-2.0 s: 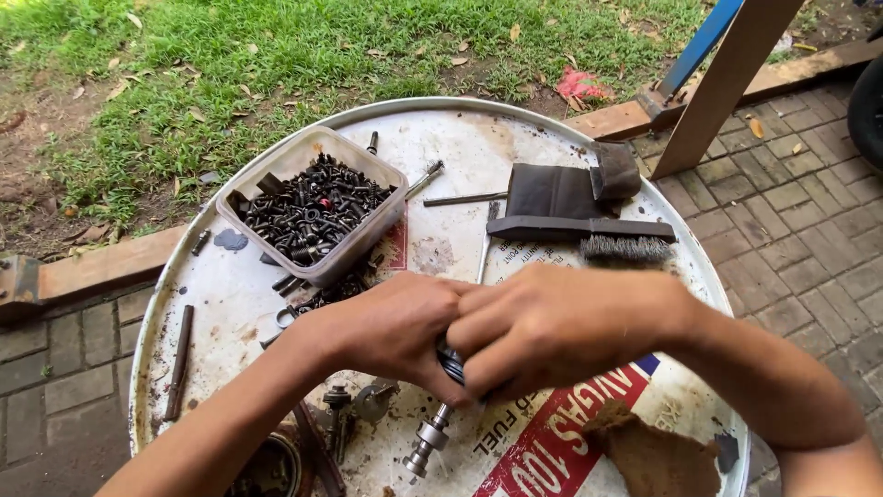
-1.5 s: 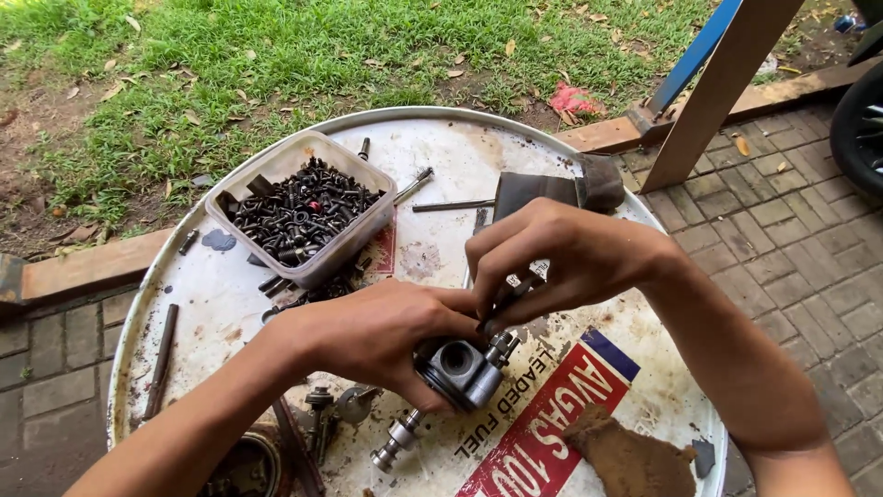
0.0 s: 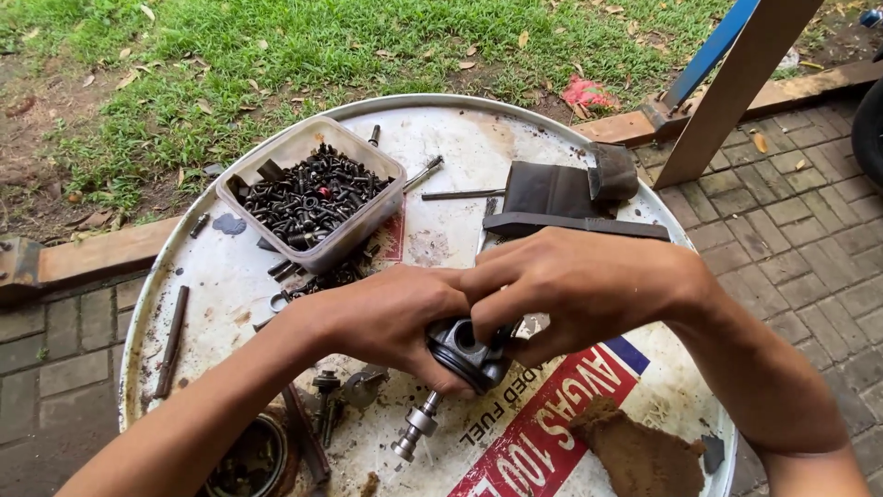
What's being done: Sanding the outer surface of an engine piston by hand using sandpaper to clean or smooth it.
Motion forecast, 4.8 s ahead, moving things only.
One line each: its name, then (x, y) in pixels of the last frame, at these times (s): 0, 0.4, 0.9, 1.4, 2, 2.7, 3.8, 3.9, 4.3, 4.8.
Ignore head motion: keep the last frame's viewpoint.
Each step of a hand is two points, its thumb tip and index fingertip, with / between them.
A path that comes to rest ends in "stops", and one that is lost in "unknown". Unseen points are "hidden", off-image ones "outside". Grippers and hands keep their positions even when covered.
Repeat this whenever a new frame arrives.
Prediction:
small dark piece of sandpaper: (502, 335) (502, 339) (494, 354) (504, 326) (494, 354) (501, 336) (511, 317) (507, 315) (502, 331) (502, 334)
left hand: (469, 399)/(483, 349) (463, 397)/(496, 326) (462, 392)/(492, 325) (469, 388)/(470, 343) (470, 388)/(497, 323) (474, 394)/(497, 325) (471, 386)/(486, 338) (468, 387)/(486, 339) (472, 389)/(478, 348) (473, 391)/(510, 319)
right hand: (493, 364)/(486, 345) (485, 375)/(489, 348) (473, 384)/(473, 358) (497, 354)/(484, 336) (473, 383)/(475, 363) (483, 375)/(479, 347) (502, 352)/(482, 348) (496, 353)/(479, 346) (482, 372)/(489, 341) (488, 367)/(491, 350)

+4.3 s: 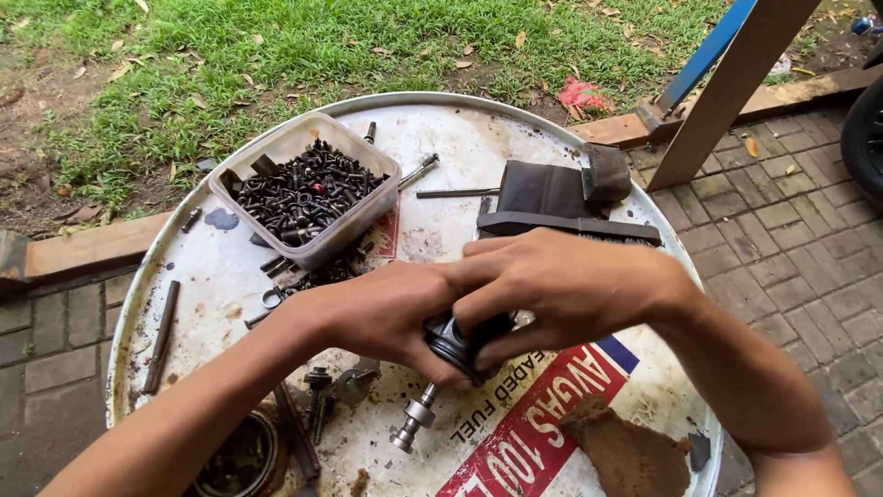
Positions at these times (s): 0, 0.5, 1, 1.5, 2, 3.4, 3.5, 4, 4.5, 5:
metal engine piston: (461, 345) (461, 345) (456, 351) (448, 337) (445, 334) (445, 346) (452, 346) (444, 348) stops
small dark piece of sandpaper: (494, 329) (494, 332) (488, 328) (469, 282) (462, 322) (481, 340) (483, 335) (493, 348) hidden hidden
steel camshaft: (421, 410) (423, 411) (401, 404) (388, 390) (386, 387) (391, 400) (392, 401) (400, 412) (409, 419) (410, 421)
left hand: (464, 386)/(471, 346) (465, 389)/(503, 317) (445, 396)/(462, 351) (424, 376)/(473, 319) (430, 374)/(478, 331) (438, 391)/(463, 346) (439, 395)/(468, 346) (444, 400)/(448, 342) (444, 388)/(444, 339) (442, 383)/(442, 336)
right hand: (474, 369)/(482, 339) (480, 364)/(483, 348) (478, 360)/(469, 348) (465, 301)/(460, 295) (465, 323)/(460, 312) (493, 336)/(486, 367) (495, 331)/(506, 347) (487, 353)/(500, 364) (472, 366)/(498, 375) (466, 382)/(497, 383)

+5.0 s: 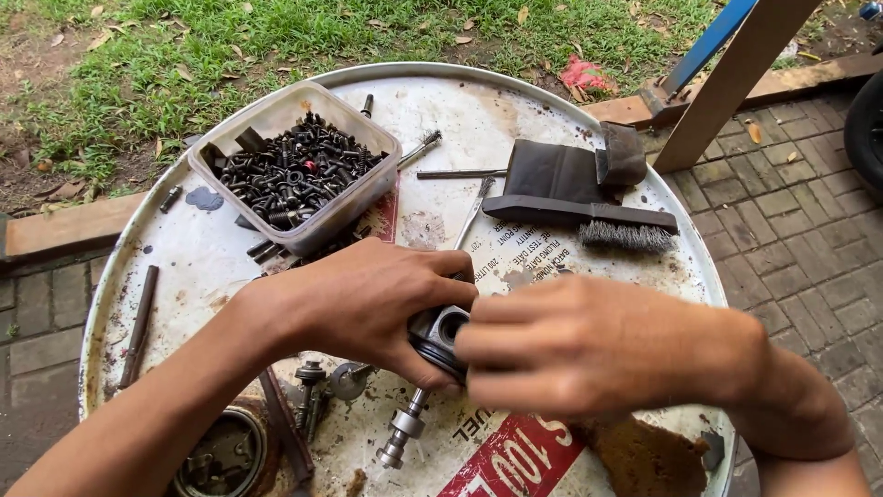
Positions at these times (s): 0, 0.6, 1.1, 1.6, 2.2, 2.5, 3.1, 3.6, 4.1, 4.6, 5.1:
steel camshaft: (408, 420) (424, 426) (442, 428) (437, 426) (435, 432) (440, 425) stops
left hand: (443, 379)/(444, 329) (460, 384)/(438, 325) (474, 382)/(455, 317) (464, 385)/(444, 320) (469, 384)/(470, 325) (470, 384)/(454, 328) (456, 385)/(443, 330) (465, 383)/(447, 323) (461, 389)/(449, 322) (462, 381)/(442, 326) (469, 392)/(459, 317)
right hand: (473, 382)/(508, 385) (470, 395)/(515, 398) (485, 336)/(500, 344) (469, 385)/(506, 394) (484, 361)/(512, 362) (485, 362)/(508, 377) (484, 370)/(496, 387) (509, 332)/(497, 354) (485, 370)/(509, 377) (474, 392)/(499, 396) (487, 352)/(502, 358)

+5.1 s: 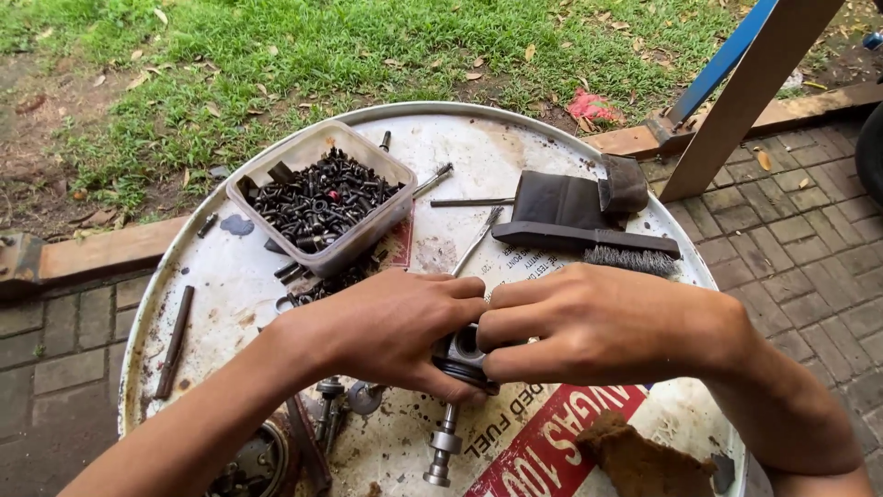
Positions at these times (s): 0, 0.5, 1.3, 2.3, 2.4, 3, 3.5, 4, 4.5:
metal engine piston: (465, 356) (457, 358) (451, 356) (454, 354) (452, 355) (456, 357) (475, 359) (469, 364) (450, 342)
small dark piece of sandpaper: hidden hidden hidden hidden hidden hidden (526, 289) (517, 304) (505, 304)
steel camshaft: (447, 436) (444, 437) (447, 438) (446, 436) (447, 438) (449, 438) (442, 437) (410, 424) (391, 401)
left hand: (479, 405)/(470, 335) (472, 398)/(457, 344) (478, 398)/(469, 342) (480, 400)/(474, 342) (479, 398)/(471, 344) (481, 401)/(472, 341) (480, 410)/(470, 352) (459, 413)/(474, 355) (429, 375)/(476, 340)
right hand: (495, 362)/(510, 369) (480, 396)/(499, 401) (479, 403)/(505, 403) (493, 383)/(493, 396) (482, 404)/(501, 395) (489, 393)/(500, 389) (512, 298)/(513, 293) (511, 315)/(506, 312) (502, 314)/(487, 309)

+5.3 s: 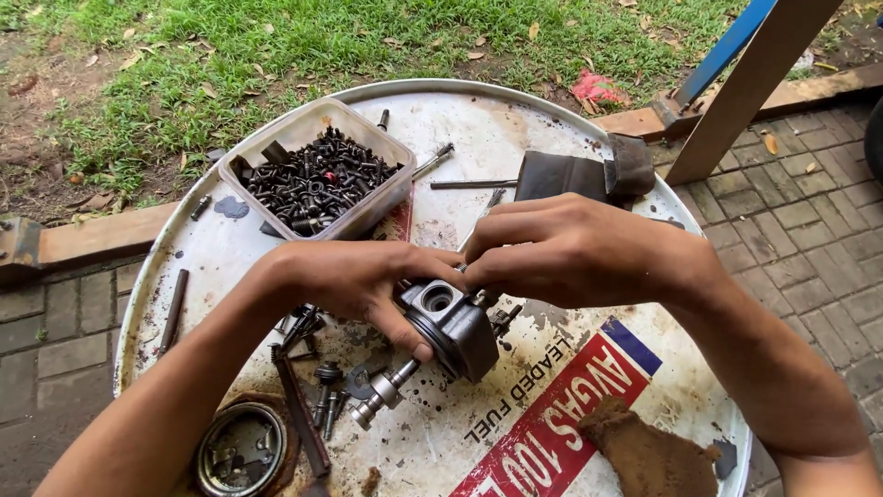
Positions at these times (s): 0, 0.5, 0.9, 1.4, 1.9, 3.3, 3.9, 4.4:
metal engine piston: (451, 329) (449, 334) (450, 335) (448, 334) (452, 335) (455, 352) stops
small dark piece of sandpaper: (483, 294) (459, 328) (466, 320) (484, 296) (496, 294) (500, 335) (506, 336) (510, 319)
steel camshaft: (389, 387) (389, 391) (389, 393) (387, 393) (390, 394) (393, 405) stops
left hand: (427, 361)/(480, 315) (429, 366)/(472, 327) (431, 369)/(472, 332) (429, 373)/(469, 336) (430, 374)/(477, 335) (440, 401)/(429, 355) (439, 403)/(432, 351) (439, 402)/(459, 357)
right hand: (482, 287)/(468, 284) (469, 323)/(450, 315) (466, 327)/(449, 313) (477, 316)/(457, 300) (485, 315)/(473, 303) (475, 370)/(473, 341) (475, 360)/(486, 340) (485, 343)/(492, 332)

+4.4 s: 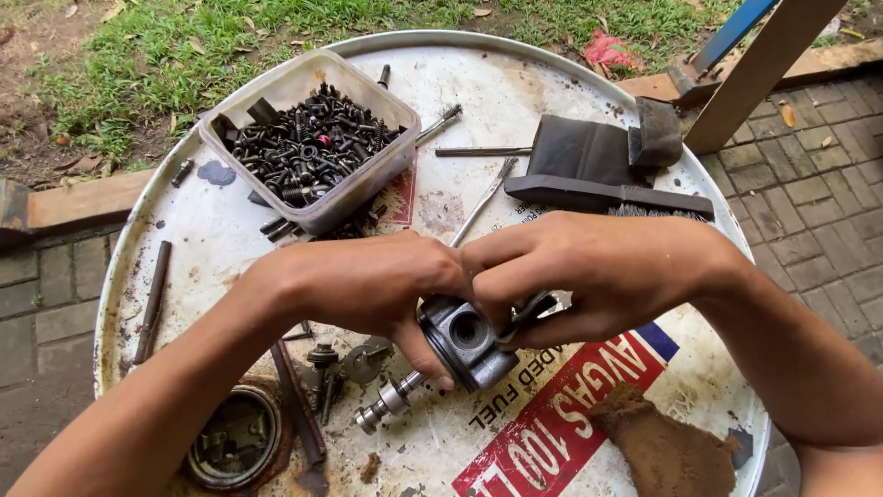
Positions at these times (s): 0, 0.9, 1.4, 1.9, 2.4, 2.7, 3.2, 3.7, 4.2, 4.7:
small dark piece of sandpaper: (530, 313) (524, 319) (516, 332) (526, 317) (494, 340) (494, 336) (513, 329) (507, 351) (510, 356) (515, 347)
steel camshaft: (395, 396) (395, 398) (397, 400) (401, 402) (397, 401) (401, 402) (409, 408) stops
left hand: (446, 397)/(467, 348) (445, 396)/(490, 350) (449, 398)/(465, 344) (453, 396)/(480, 345) (445, 397)/(476, 323) (442, 390)/(445, 335) (456, 397)/(487, 329) (461, 394)/(486, 329) (458, 395)/(491, 314) (463, 395)/(484, 325)
right hand: (501, 341)/(507, 326) (493, 354)/(502, 327) (480, 367)/(504, 332) (497, 354)/(497, 329) (462, 384)/(475, 335) (468, 387)/(475, 335) (508, 346)/(499, 336) (492, 356)/(514, 340) (493, 373)/(496, 354) (495, 368)/(516, 350)

